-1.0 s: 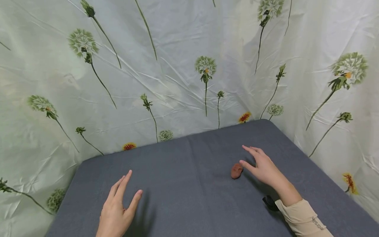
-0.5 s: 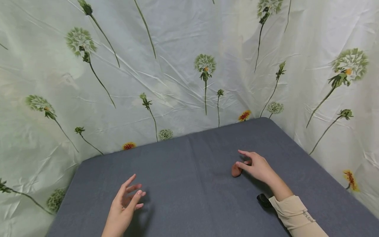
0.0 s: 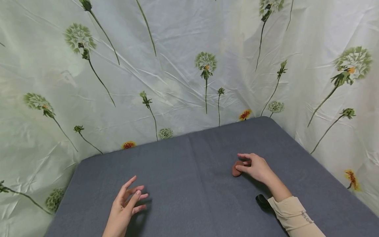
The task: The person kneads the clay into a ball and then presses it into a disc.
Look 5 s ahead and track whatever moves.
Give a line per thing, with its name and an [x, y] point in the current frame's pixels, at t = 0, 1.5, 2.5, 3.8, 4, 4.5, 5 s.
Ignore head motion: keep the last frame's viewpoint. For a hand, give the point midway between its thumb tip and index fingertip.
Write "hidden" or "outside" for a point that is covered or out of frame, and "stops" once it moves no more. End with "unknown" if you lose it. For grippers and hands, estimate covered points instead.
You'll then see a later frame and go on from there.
reddish-brown lump of clay: [237, 169] [238, 166] [206, 163] [160, 175] [158, 176] hidden hidden
left hand: [136, 182] [136, 185] [142, 183] [147, 155] [145, 154] [152, 152] [146, 152]
right hand: [236, 162] [238, 162] [205, 160] [159, 173] [156, 171] [160, 160] [157, 163]

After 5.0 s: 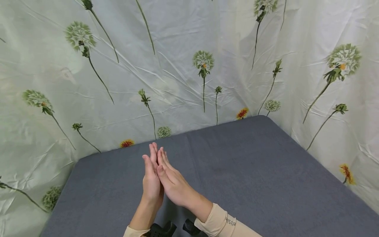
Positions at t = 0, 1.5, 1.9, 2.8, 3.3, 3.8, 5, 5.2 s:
reddish-brown lump of clay: hidden hidden hidden hidden hidden [166, 177] [170, 176] [175, 176]
left hand: [145, 147] [143, 146] [130, 145] [149, 148] [128, 145] [151, 147] [152, 148] [155, 149]
right hand: [156, 158] [160, 152] [148, 164] [163, 149] [146, 165] [162, 150] [165, 146] [170, 142]

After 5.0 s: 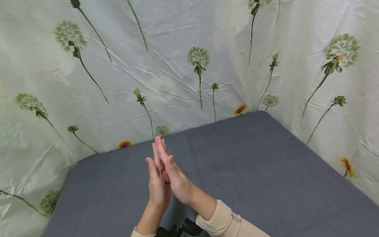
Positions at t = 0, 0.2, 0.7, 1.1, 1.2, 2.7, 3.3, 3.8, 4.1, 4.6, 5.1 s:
reddish-brown lump of clay: [166, 176] [170, 176] [153, 184] hidden hidden [173, 174] [171, 174] [171, 174] [165, 172] hidden hidden
left hand: [147, 149] [150, 150] [123, 146] [126, 147] [133, 147] [150, 149] [121, 148] [148, 149] [136, 149] [120, 148] [147, 149]
right hand: [160, 147] [164, 142] [148, 158] [148, 158] [152, 154] [167, 141] [146, 158] [165, 142] [163, 142] [145, 159] [162, 144]

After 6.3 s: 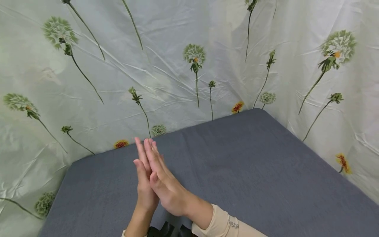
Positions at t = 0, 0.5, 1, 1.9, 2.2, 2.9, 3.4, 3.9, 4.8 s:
reddish-brown lump of clay: hidden [164, 173] [161, 173] [156, 174] [160, 172] [167, 170] hidden hidden [143, 182]
left hand: [131, 147] [137, 150] [119, 146] [127, 146] [113, 147] [144, 149] [113, 148] [135, 147] [104, 149]
right hand: [147, 154] [159, 142] [143, 157] [154, 146] [141, 160] [161, 140] [142, 159] [151, 150] [140, 161]

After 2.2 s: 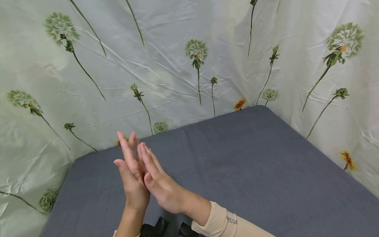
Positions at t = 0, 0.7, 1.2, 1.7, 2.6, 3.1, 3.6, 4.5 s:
reddish-brown lump of clay: [162, 169] [169, 166] hidden hidden [145, 178] [159, 172] [160, 174] hidden
left hand: [115, 143] [146, 146] [115, 144] [137, 143] [106, 145] [132, 145] [125, 147] unknown
right hand: [143, 156] [162, 136] [144, 155] [152, 146] [142, 158] [153, 146] [156, 144] [157, 144]

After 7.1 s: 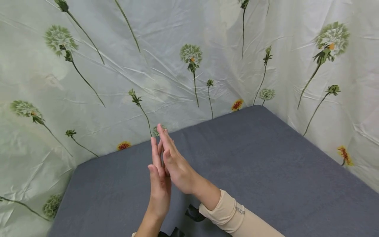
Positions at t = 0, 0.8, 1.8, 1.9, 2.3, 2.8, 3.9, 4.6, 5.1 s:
reddish-brown lump of clay: [167, 170] [158, 181] [157, 180] [156, 180] hidden hidden [149, 175] hidden hidden
right hand: [159, 137] [150, 146] [150, 147] [151, 145] [146, 151] [149, 148] [146, 150] stops

